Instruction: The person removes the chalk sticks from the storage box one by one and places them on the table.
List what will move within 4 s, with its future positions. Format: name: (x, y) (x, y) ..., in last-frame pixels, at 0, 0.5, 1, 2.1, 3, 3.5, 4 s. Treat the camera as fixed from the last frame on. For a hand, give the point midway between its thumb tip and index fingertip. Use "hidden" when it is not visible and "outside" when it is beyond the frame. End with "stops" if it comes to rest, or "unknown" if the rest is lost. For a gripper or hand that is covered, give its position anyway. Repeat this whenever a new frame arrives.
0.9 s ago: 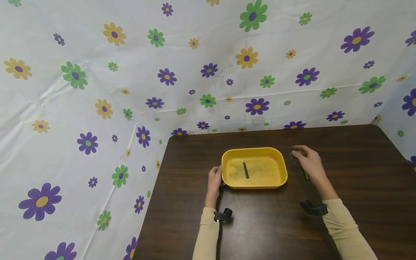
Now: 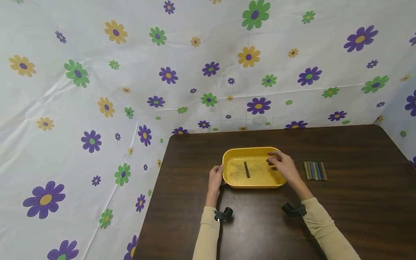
right hand: (270, 156) (264, 158) (254, 163) (245, 165) (245, 166) (245, 166) (248, 161)

